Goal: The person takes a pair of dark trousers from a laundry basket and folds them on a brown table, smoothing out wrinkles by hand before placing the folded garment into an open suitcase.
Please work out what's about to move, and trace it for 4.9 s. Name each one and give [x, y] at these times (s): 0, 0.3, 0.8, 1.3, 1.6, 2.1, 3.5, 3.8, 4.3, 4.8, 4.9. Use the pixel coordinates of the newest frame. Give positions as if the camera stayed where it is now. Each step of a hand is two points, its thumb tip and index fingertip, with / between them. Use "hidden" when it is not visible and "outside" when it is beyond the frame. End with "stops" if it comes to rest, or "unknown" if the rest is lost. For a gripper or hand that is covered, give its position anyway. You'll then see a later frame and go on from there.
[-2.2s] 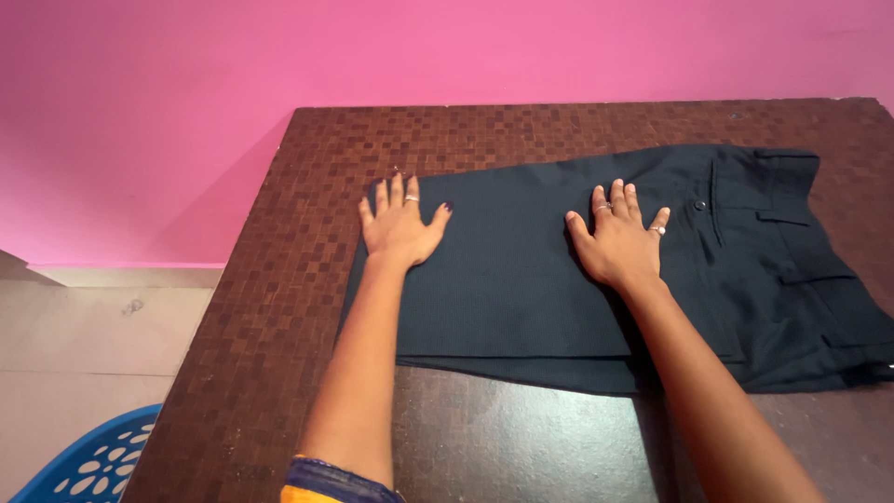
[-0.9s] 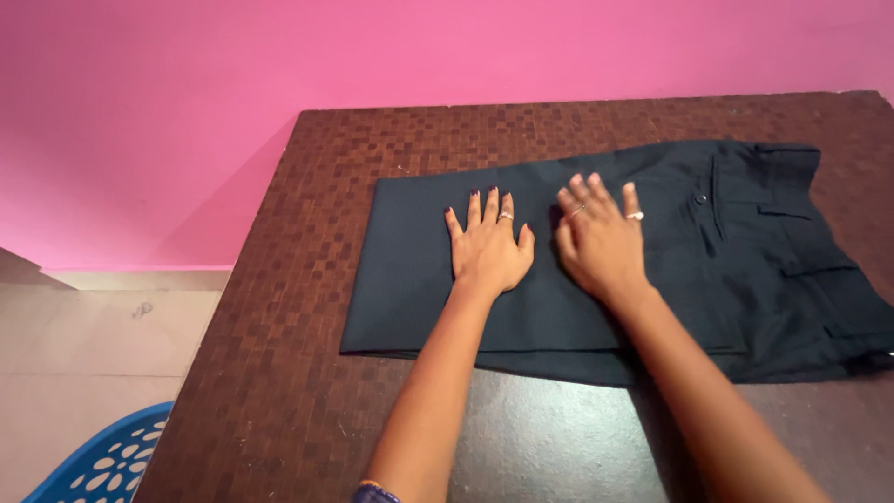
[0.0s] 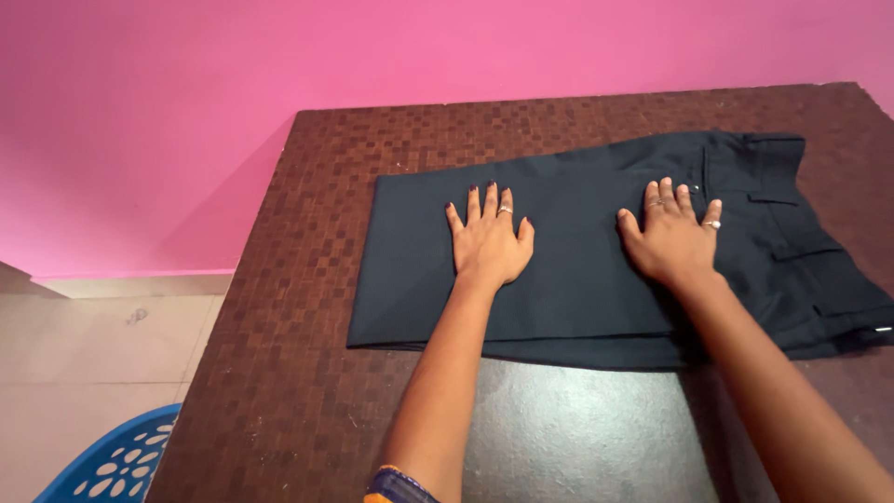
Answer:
left hand: [524, 222]/[502, 188] [527, 220]/[503, 187] [513, 214]/[495, 187] [570, 239]/[539, 202] [601, 258]/[570, 213] [470, 235]/[429, 205] [419, 243]/[386, 212] [419, 241]/[387, 210] [421, 241]/[387, 209] [494, 229]/[471, 195] [492, 231]/[468, 195]
right hand: [622, 214]/[656, 179] [542, 251]/[564, 211] [664, 226]/[695, 196] [657, 221]/[688, 194] [659, 223]/[691, 195] [660, 226]/[693, 198] [523, 254]/[547, 212] [521, 254]/[545, 213] [567, 232]/[593, 195] [555, 230]/[582, 191] [562, 227]/[594, 189]

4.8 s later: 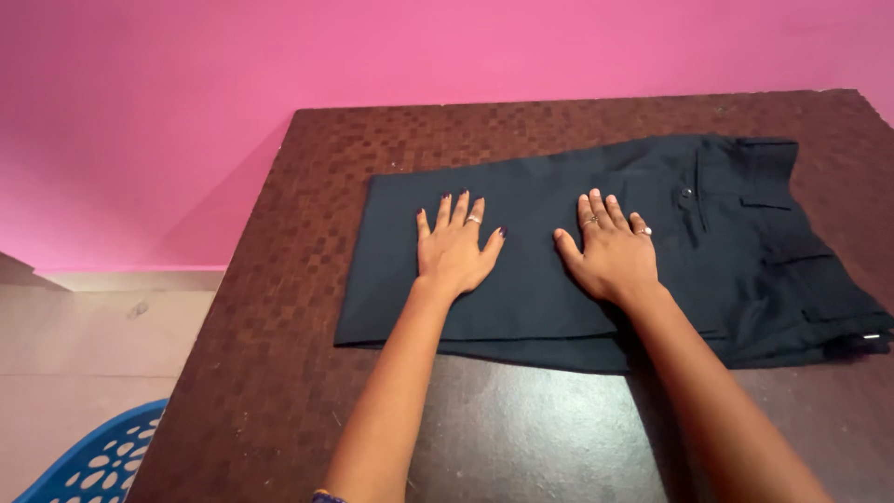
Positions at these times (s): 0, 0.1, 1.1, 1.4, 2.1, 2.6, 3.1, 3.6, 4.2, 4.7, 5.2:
left hand: [501, 233]/[479, 199] [499, 234]/[476, 199] [491, 232]/[463, 195] [485, 220]/[460, 194] [482, 219]/[457, 187] [481, 222]/[455, 191] [477, 218]/[447, 189] [472, 215]/[440, 188] [456, 207]/[454, 199] [454, 210]/[453, 198] [537, 214]/[527, 194]
right hand: [561, 234]/[588, 197] [568, 232]/[600, 194] [630, 218]/[682, 184] [619, 211]/[677, 179] [626, 199]/[649, 166] [650, 187]/[714, 166] [637, 198]/[635, 179] [627, 199]/[628, 196] [617, 218]/[630, 192] stops

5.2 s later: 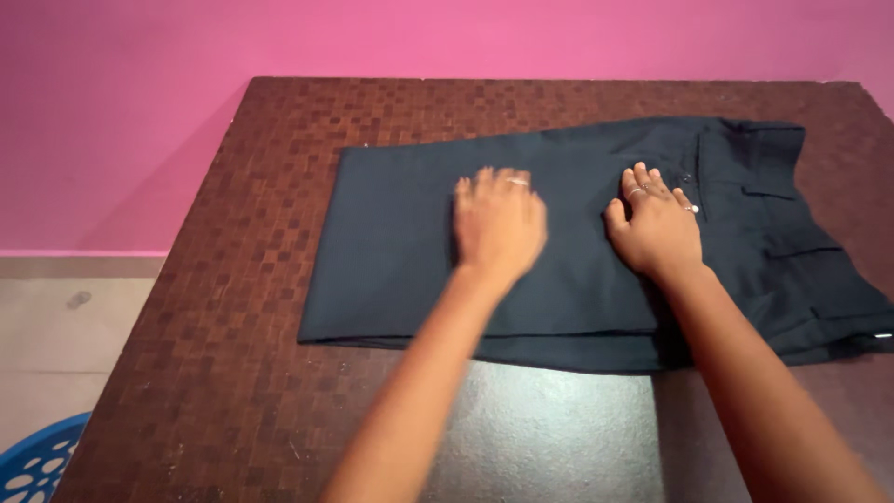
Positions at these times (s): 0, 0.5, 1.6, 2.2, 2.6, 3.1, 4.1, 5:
left hand: [532, 197]/[522, 174] [553, 216]/[525, 181] [438, 207]/[407, 172] [437, 204]/[408, 173] [429, 207]/[402, 174] [402, 201]/[373, 172] [403, 211]/[374, 181] [367, 205]/[343, 195]
right hand: [616, 203]/[630, 171] [617, 205]/[632, 172] [628, 208]/[625, 194] [451, 251]/[478, 206] [549, 244]/[580, 202] [604, 233]/[637, 200] [605, 237]/[606, 206] [599, 238]/[599, 206]

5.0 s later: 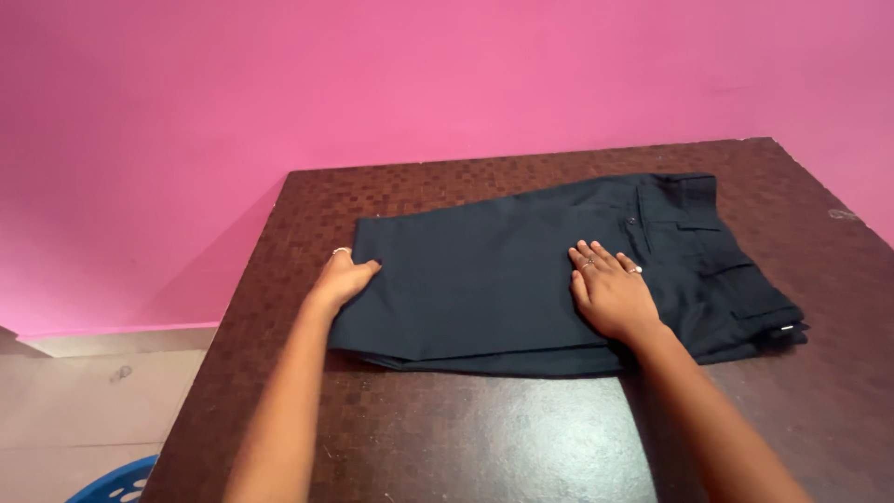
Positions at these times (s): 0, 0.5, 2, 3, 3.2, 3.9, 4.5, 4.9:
dark trousers: [556, 279] [617, 280] [633, 262] [641, 264] [639, 262] [629, 258] stops
left hand: [377, 263]/[357, 257] [532, 204]/[525, 202] [685, 251]/[672, 226] [632, 259]/[616, 231] [633, 258]/[618, 229] [594, 235]/[560, 204] [590, 226]/[549, 201] [569, 214]/[529, 192]
right hand: [577, 277]/[575, 251] [574, 274]/[582, 239] [678, 216]/[668, 221] [710, 259]/[694, 241] [699, 262]/[689, 244] [643, 252]/[642, 224] [648, 248]/[655, 214] [650, 246]/[659, 213]

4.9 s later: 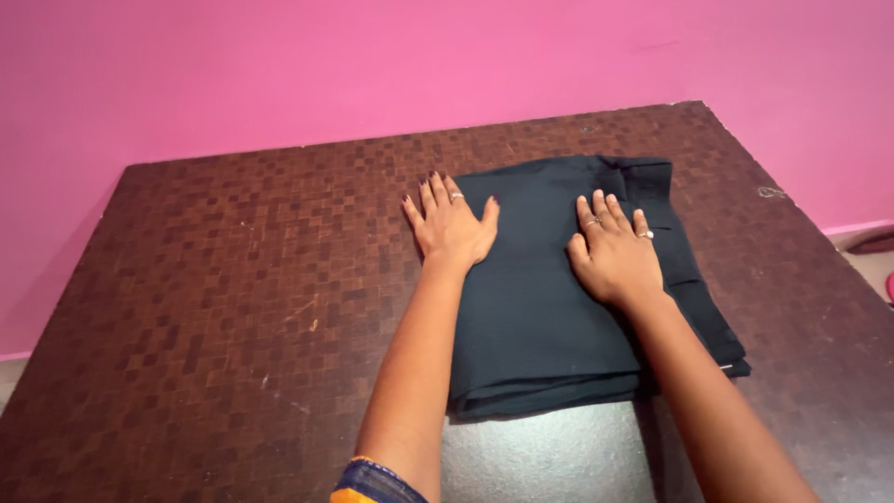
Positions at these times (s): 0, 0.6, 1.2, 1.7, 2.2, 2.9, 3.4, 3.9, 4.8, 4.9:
dark trousers: [576, 285] [576, 285] [576, 285] [576, 285] [576, 285] [576, 285] [576, 285] [576, 285] [534, 287] [522, 297]
left hand: [488, 203]/[441, 178] [543, 242]/[493, 207] [522, 238]/[478, 205] [515, 228]/[480, 197] [516, 254]/[480, 223] [503, 253]/[483, 216] [516, 271]/[481, 223] [511, 268]/[471, 217] [485, 265]/[438, 266] [467, 265]/[426, 269]
right hand: [579, 236]/[586, 197] [574, 231]/[584, 196] [571, 230]/[573, 204] [546, 255]/[577, 220] [542, 247]/[573, 213] [540, 240]/[576, 208] [533, 242]/[558, 219] [556, 267]/[601, 228] [551, 268]/[589, 228] [547, 274]/[574, 232]

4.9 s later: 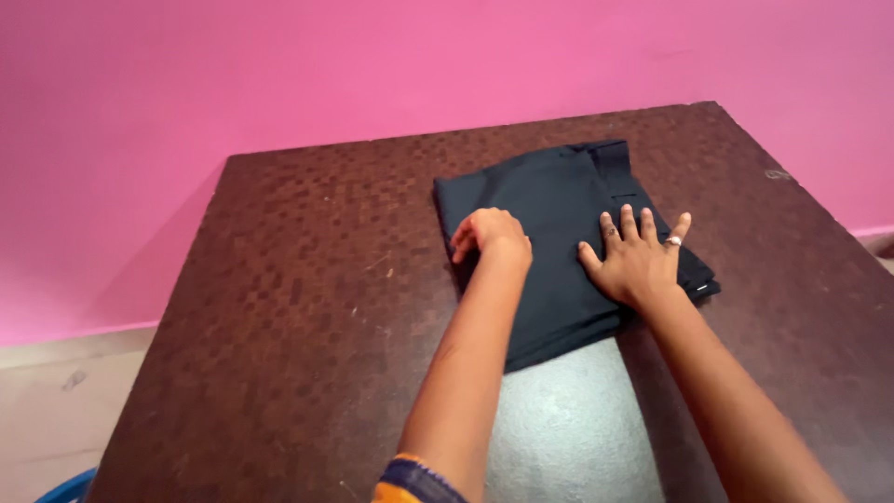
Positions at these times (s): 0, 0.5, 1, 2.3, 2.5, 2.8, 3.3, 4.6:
dark trousers: [563, 250] [545, 276] [513, 264] stops
left hand: [514, 239]/[479, 242] [533, 286]/[522, 320] [505, 251]/[493, 219] [488, 239]/[453, 203] [486, 241]/[449, 206] [483, 240]/[446, 204] [466, 232]/[442, 196] [546, 249]/[511, 213]
right hand: [583, 249]/[608, 215] [575, 253]/[546, 220] [520, 249]/[517, 219] [538, 223]/[567, 189] [553, 220]/[594, 189] [530, 233]/[536, 208] [557, 249]/[585, 215] [555, 244]/[589, 213]

